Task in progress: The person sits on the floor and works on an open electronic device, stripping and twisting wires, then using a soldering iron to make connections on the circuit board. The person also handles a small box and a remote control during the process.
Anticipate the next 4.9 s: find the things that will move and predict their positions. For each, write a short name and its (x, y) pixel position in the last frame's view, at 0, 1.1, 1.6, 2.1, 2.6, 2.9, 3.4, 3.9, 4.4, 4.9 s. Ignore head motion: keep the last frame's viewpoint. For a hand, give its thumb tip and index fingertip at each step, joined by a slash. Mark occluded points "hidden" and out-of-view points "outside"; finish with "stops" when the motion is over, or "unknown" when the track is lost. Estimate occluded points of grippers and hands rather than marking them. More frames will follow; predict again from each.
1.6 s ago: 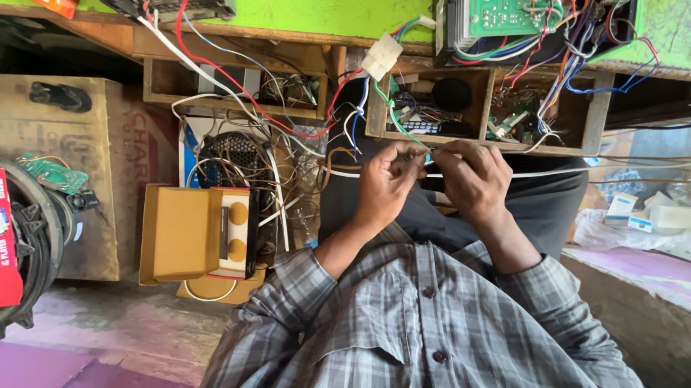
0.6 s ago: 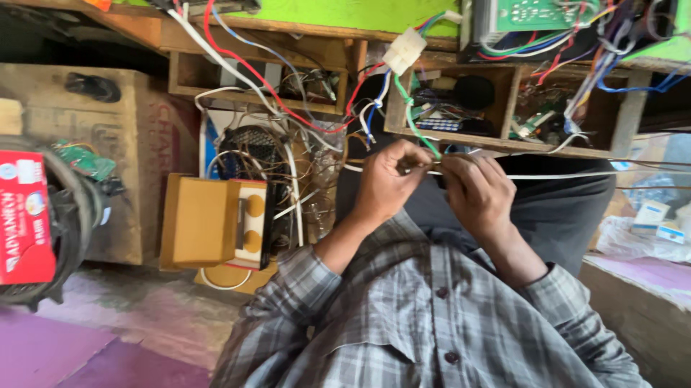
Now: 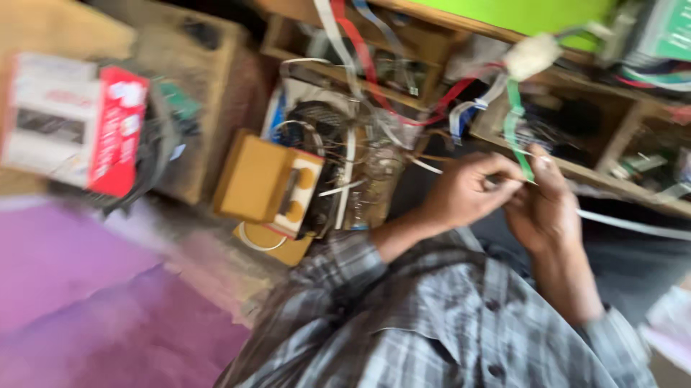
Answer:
green wire on white connector: (515, 127) (489, 129) (487, 127) (481, 127) (491, 120) (490, 122) (485, 114) (486, 116) (484, 114) (478, 105)
thin white wire: hidden (616, 203) (616, 200) (616, 202) (617, 203) (617, 202) (615, 201) (615, 202) (614, 199) (597, 192)
left hand: (514, 183)/(516, 177) (478, 167)/(480, 157) (478, 164)/(479, 156) (464, 155)/(466, 149) (463, 154)/(470, 138) (468, 161)/(477, 149) (467, 145)/(468, 139) (467, 142)/(467, 139) (466, 141)/(465, 137) (458, 139)/(457, 136)
right hand: (541, 162)/(527, 151) (495, 164)/(498, 159) (493, 161)/(496, 160) (466, 177)/(473, 166) (476, 166)/(490, 164) (473, 162)/(486, 162) (483, 166)/(495, 153) (473, 167)/(474, 163) (468, 168)/(470, 164) (488, 161)/(491, 157)

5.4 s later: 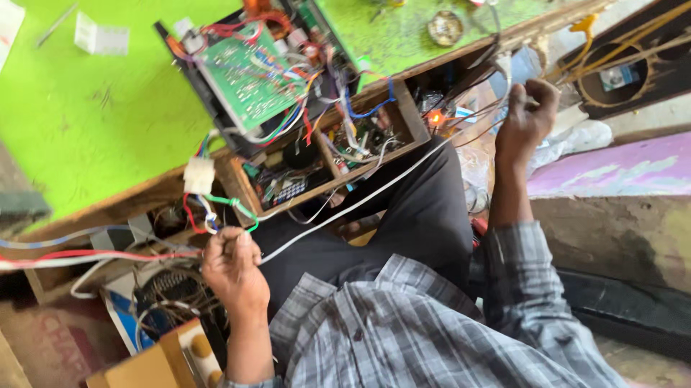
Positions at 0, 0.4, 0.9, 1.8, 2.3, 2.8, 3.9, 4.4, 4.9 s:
green wire on white connector: (234, 205) (231, 212) (232, 213) (241, 209) (254, 201) (255, 197) (252, 196) (248, 200) (248, 202)
thin white wire: (337, 192) (337, 192) (337, 192) (337, 192) (337, 192) (358, 176) (362, 175) (362, 174) (349, 183)
long white power cable with plug: (373, 195) (374, 200) (382, 182) (382, 184) (375, 172) stops
left hand: (243, 235)/(242, 236) (238, 240)/(236, 241) (239, 241)/(236, 241) (265, 235)/(260, 232) (286, 230)/(282, 226) (290, 232)/(285, 225) (282, 230)/(273, 220) (281, 238)/(279, 228) (287, 236)/(284, 221)
right hand: (516, 82)/(526, 81) (509, 83)/(515, 80) (568, 54)/(571, 51) (566, 37)/(573, 32) (389, 188)/(391, 180) (290, 225)/(287, 212) (289, 219)/(295, 205) (306, 234)/(280, 230) (298, 231)/(303, 232)

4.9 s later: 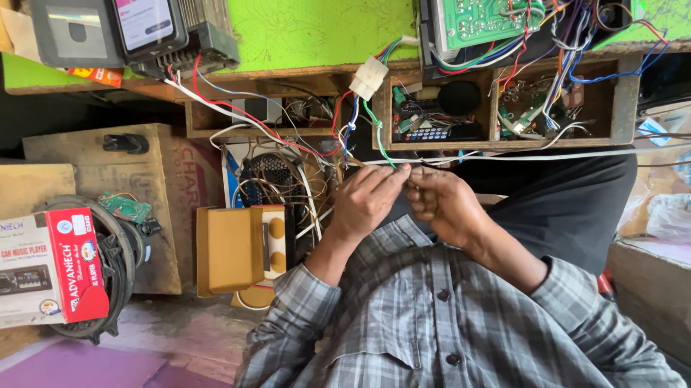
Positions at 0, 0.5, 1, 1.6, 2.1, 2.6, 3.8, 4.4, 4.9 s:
thin white wire: (486, 154) (493, 154) (491, 154) (500, 154) stops
left hand: (400, 181)/(406, 165) (400, 180)/(406, 165) (399, 181)/(403, 165) (398, 181)/(399, 160) (401, 182)/(391, 139) (399, 176)/(387, 137) (405, 170)/(399, 143) (410, 172)/(405, 149) (400, 163)/(394, 150)
right hand: (411, 180)/(415, 182) (416, 175)/(415, 180) (408, 177)/(412, 176) (418, 167)/(429, 165) (409, 178)/(408, 175) (407, 178)/(414, 173) (422, 174)/(425, 169) (420, 172)/(425, 169) (421, 157)/(421, 159)

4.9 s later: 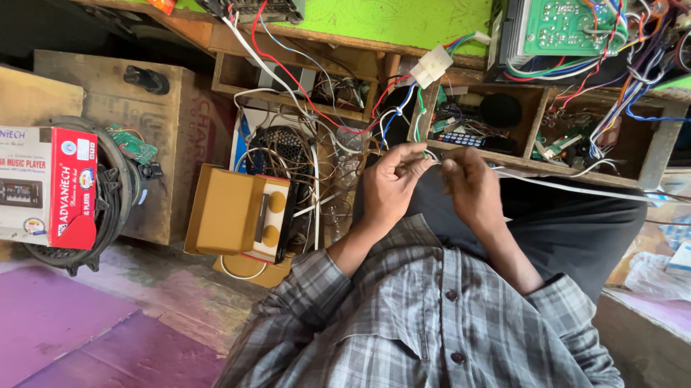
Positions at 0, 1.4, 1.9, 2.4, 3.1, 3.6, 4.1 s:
thin white wire: (524, 176) (503, 170) (504, 166) (500, 169) (513, 157) stops
left hand: (428, 162)/(425, 148) (298, 96)/(293, 74) unknown
right hand: (447, 162)/(446, 163) (512, 172)/(511, 168) (508, 167)/(509, 165) (496, 174)/(499, 168) outside (683, 78)/outside (674, 91)/outside

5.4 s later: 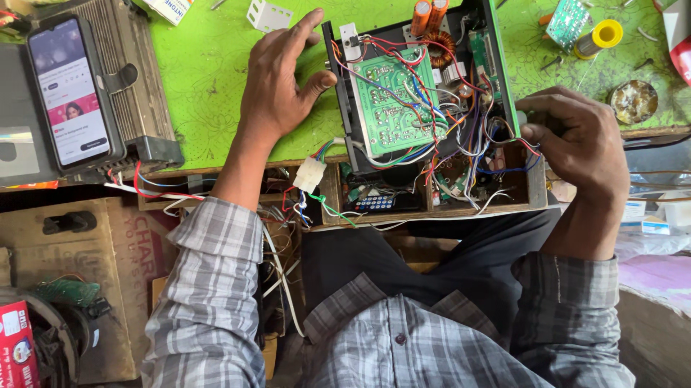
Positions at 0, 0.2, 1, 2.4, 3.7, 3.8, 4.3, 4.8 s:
right hand: (519, 131)/(522, 107) (520, 135)/(521, 105) (528, 133)/(526, 102) (531, 129)/(529, 110) (529, 124)/(535, 106) (530, 128)/(538, 102) (538, 129)/(545, 107) (531, 133)/(538, 107)

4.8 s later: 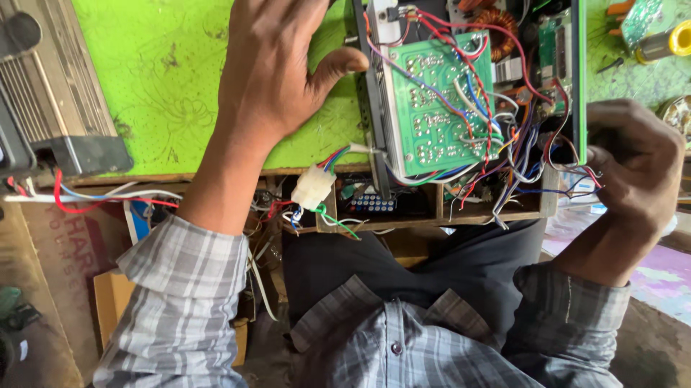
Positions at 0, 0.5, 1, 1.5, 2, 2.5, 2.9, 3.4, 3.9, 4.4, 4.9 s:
right hand: (576, 152)/(586, 120) (561, 145)/(572, 115) (600, 130)/(584, 117) (582, 125)/(574, 112) (532, 139)/(535, 107) (517, 142)/(526, 114) (520, 143)/(533, 110) (518, 140)/(531, 107) (532, 132)/(542, 101) outside outside

